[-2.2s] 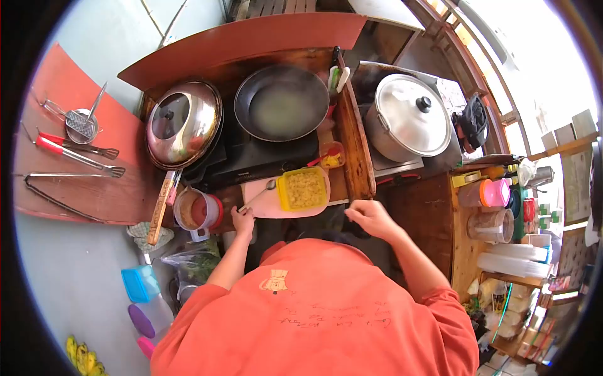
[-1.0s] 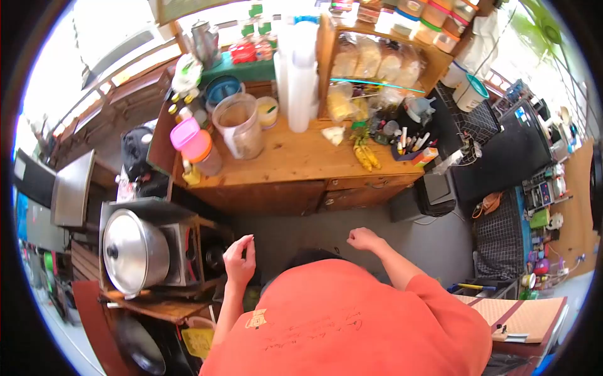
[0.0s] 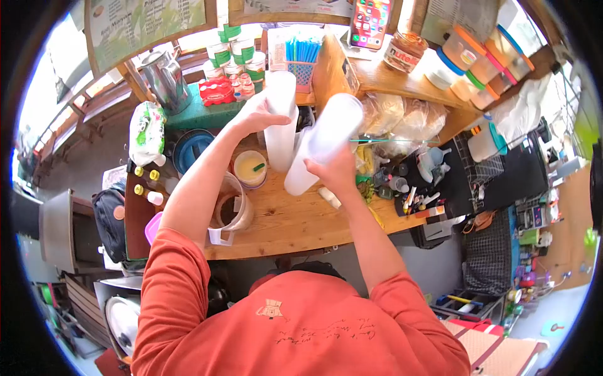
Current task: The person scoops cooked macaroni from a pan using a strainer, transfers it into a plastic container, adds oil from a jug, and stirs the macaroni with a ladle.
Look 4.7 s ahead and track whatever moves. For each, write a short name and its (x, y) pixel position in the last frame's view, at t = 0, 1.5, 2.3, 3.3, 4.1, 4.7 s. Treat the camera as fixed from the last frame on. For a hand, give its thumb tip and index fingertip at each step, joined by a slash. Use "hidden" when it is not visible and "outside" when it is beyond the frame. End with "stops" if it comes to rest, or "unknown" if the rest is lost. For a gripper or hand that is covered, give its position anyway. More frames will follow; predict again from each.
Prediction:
stack of clear plastic cups: (322, 144) (333, 151) (333, 151) (333, 151) (333, 151) hidden
stack of clear plastic cups: (280, 120) (287, 157) (287, 157) (287, 157) (287, 157) hidden
left hand: (287, 118)/(282, 92) (295, 115)/(294, 115) (304, 107)/(312, 99) outside outside outside
right hand: (307, 162)/(329, 134) (350, 217)/(377, 191) (368, 276)/(375, 272) (269, 375)/(262, 368) outside outside

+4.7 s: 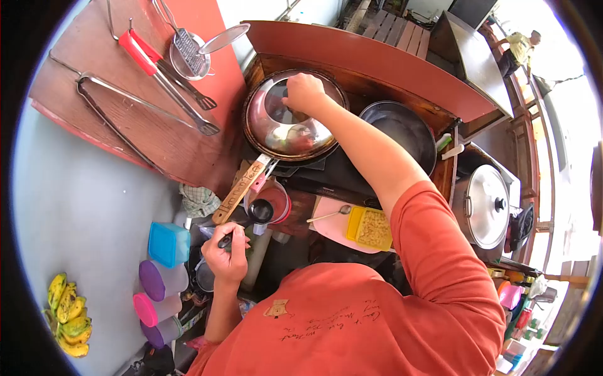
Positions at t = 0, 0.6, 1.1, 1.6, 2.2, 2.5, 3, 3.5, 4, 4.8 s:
black ladle: (245, 224) (239, 141) (285, 113) (293, 112) (255, 114) (218, 150) (212, 185) (300, 199) (365, 229) (370, 230)
domed steel and glass wok lid: (292, 115) (351, 87) (423, 136) (424, 157) (364, 125) (305, 120) (283, 120) (285, 126) stops
left hand: (238, 228)/(240, 229) (232, 138)/(236, 136) (288, 109)/(285, 108) (295, 110)/(293, 107) (240, 110)/(244, 108) (197, 160)/(201, 153) (186, 204)/(189, 195) (276, 211)/(283, 205) (359, 229)/(350, 224) (287, 245)/(283, 240)
right hand: (284, 100)/(294, 92) (364, 60)/(376, 58) (446, 120)/(450, 115) (443, 145)/(449, 137) (375, 107)/(382, 100) (303, 106)/(312, 96) (279, 105)/(286, 96) (329, 118)/(336, 106) (385, 240)/(386, 232) (397, 300)/(397, 300)

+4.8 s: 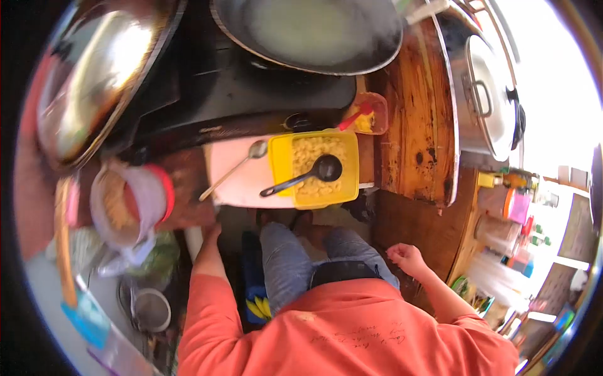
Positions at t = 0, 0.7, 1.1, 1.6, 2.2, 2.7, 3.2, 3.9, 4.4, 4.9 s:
white plastic oil jug: hidden hidden (237, 264) outside outside outside outside outside (369, 352) (315, 301)
small white jug cap: hidden hidden (238, 255) (247, 290) outside hidden hidden (478, 310) (517, 255) (458, 265)
left hand: (219, 217)/(212, 212) (224, 210)/(217, 206) (224, 284)/(217, 280) outside/(210, 375) outside outside outside/(415, 365) outside/(470, 337) (406, 337)/(416, 277) (357, 248)/(356, 219)
right hand: (390, 255)/(389, 253) (381, 246)/(381, 246) (327, 287)/(327, 275) outside/(282, 375) outside outside (419, 358)/(439, 328) (464, 321)/(474, 299) (503, 268)/(525, 247) (451, 276)/(461, 258)

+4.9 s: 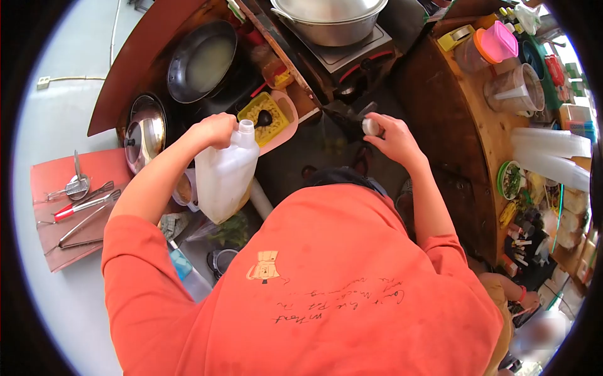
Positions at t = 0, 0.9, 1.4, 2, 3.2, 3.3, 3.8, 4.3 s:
white plastic oil jug: (226, 174) (226, 168) (225, 168) (223, 167) (222, 163) (217, 165) (194, 193) (196, 207)
small white jug cap: (370, 126) (404, 158) (404, 160) (401, 162) (335, 132) (302, 120) (188, 161) (195, 181)
left hand: (219, 141)/(234, 132) (223, 133)/(236, 127) (223, 131)/(233, 127) (224, 130)/(232, 126) (200, 143)/(218, 124) (189, 157)/(206, 131) (170, 199)/(176, 163) (177, 215)/(170, 177)
right hand: (369, 139)/(369, 118) (400, 167)/(405, 152) (400, 170)/(404, 154) (398, 171)/(402, 157) (337, 146)/(334, 127) (306, 137)/(300, 116) (201, 172)/(183, 155) (202, 197)/(202, 172)

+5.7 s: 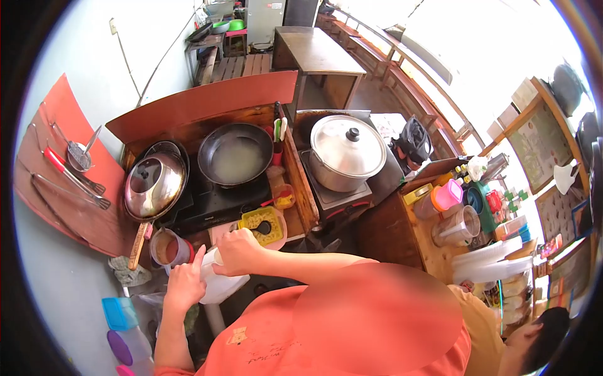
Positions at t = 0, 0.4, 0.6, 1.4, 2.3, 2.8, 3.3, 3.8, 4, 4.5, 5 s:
black ladle: (258, 228) (258, 228) (258, 228) (258, 228) (258, 228) (258, 228) (256, 228) (255, 221) (248, 220) (260, 227) (260, 213)
white plastic oil jug: (221, 278) (214, 284) (215, 286) (229, 292) (230, 304) stops
small white jug cap: hidden (215, 268) (214, 271) (225, 284) (220, 286) (217, 287) hidden hidden hidden hidden hidden
left hand: (199, 283)/(200, 247) (199, 293)/(196, 261) (204, 298)/(198, 271) (227, 298)/(224, 295) (228, 307)/(226, 305) (233, 290)/(230, 289) (237, 224)/(237, 224) (247, 220)/(248, 221) (243, 222)/(242, 220) (258, 232)/(255, 229) (264, 227)/(262, 220)
right hand: (216, 264)/(232, 251) (216, 275)/(222, 258) (213, 277)/(227, 267) (260, 277)/(275, 276) (306, 287)/(315, 289) (297, 286)/(304, 286) (330, 283)/(337, 284) (340, 284)/(345, 285) (340, 283)/(345, 284) (339, 281)/(344, 281) (333, 275)/(338, 277)

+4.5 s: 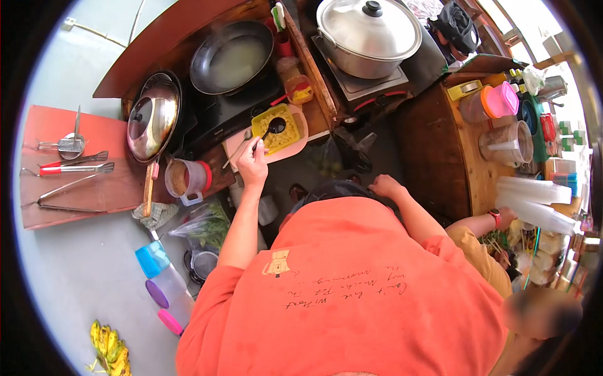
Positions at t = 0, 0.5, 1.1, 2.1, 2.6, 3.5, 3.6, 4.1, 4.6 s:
black ladle: (269, 132) (263, 117) (246, 128) (277, 144) (278, 128) (272, 133) (274, 132) (283, 133) (287, 121)
yellow macaroni container: (277, 129) (277, 129) (277, 129) (281, 132) (281, 129) (288, 136) (289, 135) (293, 130) (299, 113)
left hand: (260, 141)/(259, 138) (264, 135)/(261, 126) (245, 162)/(242, 153) (272, 160)/(273, 151) (274, 160)/(273, 149) (266, 125)/(266, 130) (268, 125)/(268, 130) (274, 151)/(273, 145) (275, 160)/(278, 149)
right hand: (369, 188)/(376, 188) (362, 181)/(368, 183) (299, 136)/(304, 134) (296, 140)/(297, 140) (301, 141)/(299, 140) (310, 140)/(313, 145) (310, 142)/(312, 146) (314, 142)/(316, 144) (323, 132)/(325, 133)

